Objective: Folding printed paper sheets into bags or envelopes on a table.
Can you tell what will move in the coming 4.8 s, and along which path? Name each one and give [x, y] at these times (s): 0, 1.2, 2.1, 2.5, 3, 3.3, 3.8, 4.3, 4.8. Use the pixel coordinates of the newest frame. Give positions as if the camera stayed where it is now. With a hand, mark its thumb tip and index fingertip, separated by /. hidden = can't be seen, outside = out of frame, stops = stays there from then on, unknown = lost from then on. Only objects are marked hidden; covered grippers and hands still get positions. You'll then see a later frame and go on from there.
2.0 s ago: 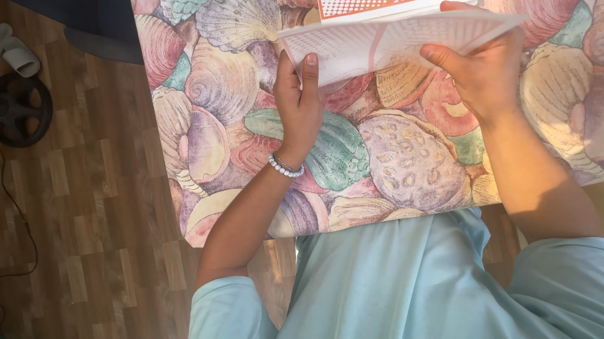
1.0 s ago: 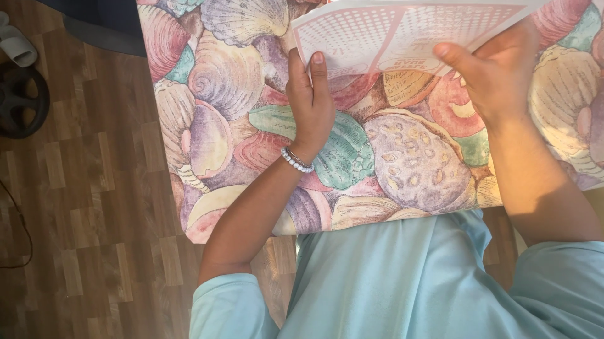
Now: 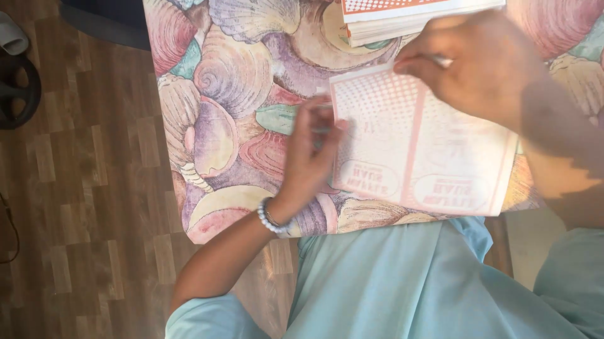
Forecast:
orange and white Waffle Haus printed paper sheet: [419, 139] [398, 126] [393, 129] [393, 130] [393, 131] [393, 129] [394, 128] [397, 129] [399, 129]
left hand: [346, 125]/[332, 98] [343, 74]/[345, 76] [345, 80]/[339, 83] [336, 82]/[329, 97] [334, 84]/[330, 100] [335, 88]/[331, 103] [332, 83]/[321, 94] [337, 107]/[349, 84] [336, 110]/[348, 81]
right hand: [399, 62]/[399, 63] [383, 71]/[377, 68] [387, 80]/[372, 80] [386, 86]/[376, 86] [387, 87]/[371, 86] [387, 84]/[366, 82] [389, 85]/[362, 80] [386, 87]/[370, 86] [392, 89]/[371, 83]

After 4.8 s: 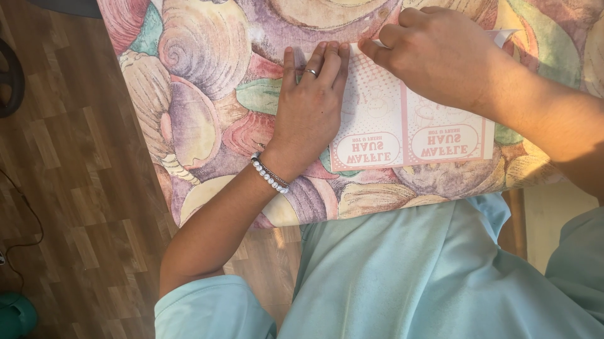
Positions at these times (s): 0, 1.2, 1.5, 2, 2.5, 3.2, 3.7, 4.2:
left hand: [330, 84]/[343, 45] [350, 78]/[367, 40] [349, 78]/[366, 36] [342, 74]/[376, 36] [357, 72]/[389, 25] [365, 68]/[391, 34] [370, 66]/[397, 33] [378, 72]/[410, 30]
right hand: [398, 52]/[372, 46] [417, 37]/[405, 40] [430, 40]/[403, 42] [429, 37]/[392, 38] [431, 43]/[412, 40] [425, 37]/[435, 41] [455, 47]/[428, 38] [449, 34]/[461, 36]

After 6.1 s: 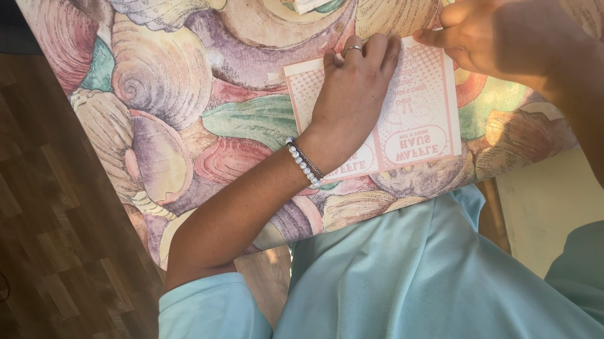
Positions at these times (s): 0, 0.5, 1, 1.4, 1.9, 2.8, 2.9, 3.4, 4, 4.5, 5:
orange and white Waffle Haus printed paper sheet: [376, 110] [379, 106] [382, 108] [385, 109] [385, 106] [390, 106] [390, 106] [383, 102] outside outside outside
left hand: [362, 68]/[388, 36] [356, 67]/[386, 44] [315, 83]/[343, 43] [314, 92]/[338, 54] [320, 83]/[344, 48] [340, 78]/[359, 43] [341, 81]/[360, 44] [394, 80]/[387, 28] outside outside outside
right hand: [475, 43]/[469, 41] [490, 23]/[502, 27] [458, 28]/[448, 30] [366, 57]/[358, 59] [415, 45]/[403, 49] [385, 60]/[373, 59] [392, 58]/[384, 58] [447, 27]/[449, 38] outside outside outside

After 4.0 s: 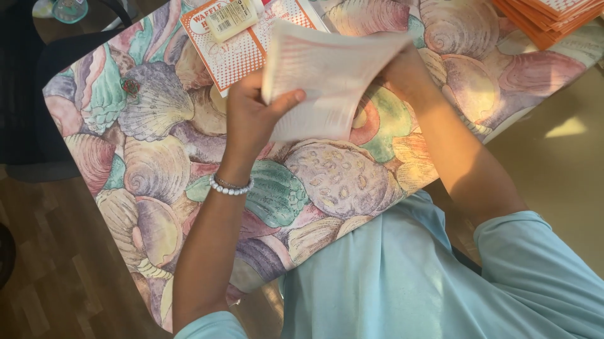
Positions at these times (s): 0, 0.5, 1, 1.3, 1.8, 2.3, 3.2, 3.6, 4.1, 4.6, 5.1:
orange and white Waffle Haus printed paper sheet: [323, 83] [317, 83] [313, 89] [306, 94] [331, 158] [320, 152] stops
left hand: [303, 96]/[291, 94] [287, 99]/[281, 101] [290, 99]/[287, 100] [290, 107]/[282, 126] [242, 141]/[251, 138] [271, 154]/[259, 131] [272, 154]/[249, 137] [272, 153]/[254, 124] [276, 154]/[257, 126] stops
right hand: [364, 50]/[354, 49] [357, 52]/[348, 56] [280, 79]/[284, 33] [248, 75]/[255, 75] [267, 115]/[268, 112] [262, 119]/[262, 116] [263, 121]/[260, 117] [271, 120]/[271, 123] [270, 124]/[280, 124] [278, 119]/[280, 124] [282, 118]/[272, 123]

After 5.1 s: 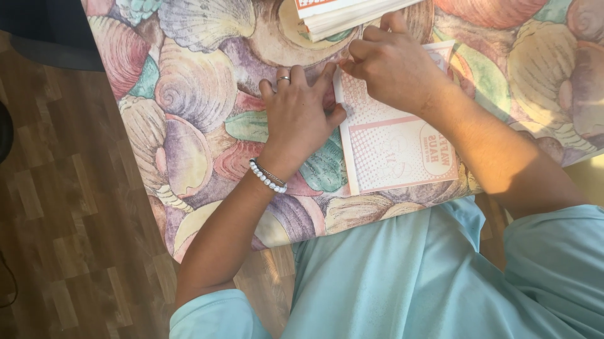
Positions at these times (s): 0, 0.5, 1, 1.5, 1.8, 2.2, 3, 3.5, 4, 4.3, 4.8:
left hand: [344, 105]/[332, 63] [338, 97]/[361, 57] [348, 89]/[361, 56] [347, 90]/[369, 56] [352, 91]/[374, 56] [366, 82]/[374, 67] [370, 86]/[389, 51] [371, 83]/[390, 53] [372, 87]/[362, 61] [365, 88]/[360, 63] [360, 84]/[359, 67]
right hand: [361, 64]/[345, 68] [419, 58]/[382, 54] [438, 54]/[404, 49] [430, 57]/[394, 57] [430, 56]/[392, 56] [445, 58]/[421, 55] [438, 52]/[424, 57] [429, 73]/[412, 53] [420, 68]/[417, 70] [386, 74]/[386, 81] [404, 75]/[399, 76]

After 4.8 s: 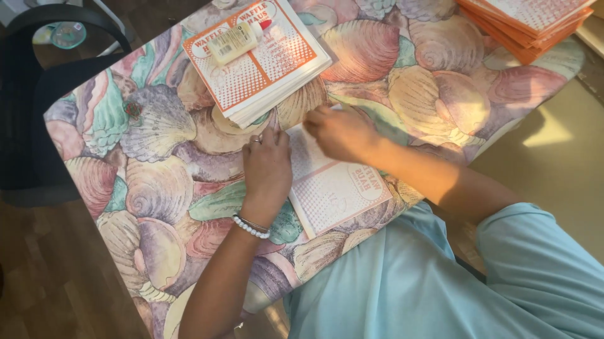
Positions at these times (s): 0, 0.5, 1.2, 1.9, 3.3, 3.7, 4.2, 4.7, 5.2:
orange and white Waffle Haus printed paper sheet: [329, 167] [331, 166] [325, 134] [343, 94] [304, 127] [289, 107] [290, 108] [293, 111] [294, 111]
left hand: [287, 148]/[282, 137] [296, 144]/[281, 128] [295, 109]/[282, 109] [293, 112]/[295, 104] [274, 104]/[257, 80] [258, 101]/[254, 98] [256, 102]/[242, 104] [258, 103]/[238, 89] [259, 104]/[252, 96]
right hand: [320, 131]/[319, 132] [339, 115]/[343, 120] [339, 120]/[329, 92] [357, 90]/[358, 73] [304, 123]/[288, 39] [286, 98]/[290, 72] [285, 94]/[291, 76] [293, 99]/[298, 78] [296, 98]/[302, 77]

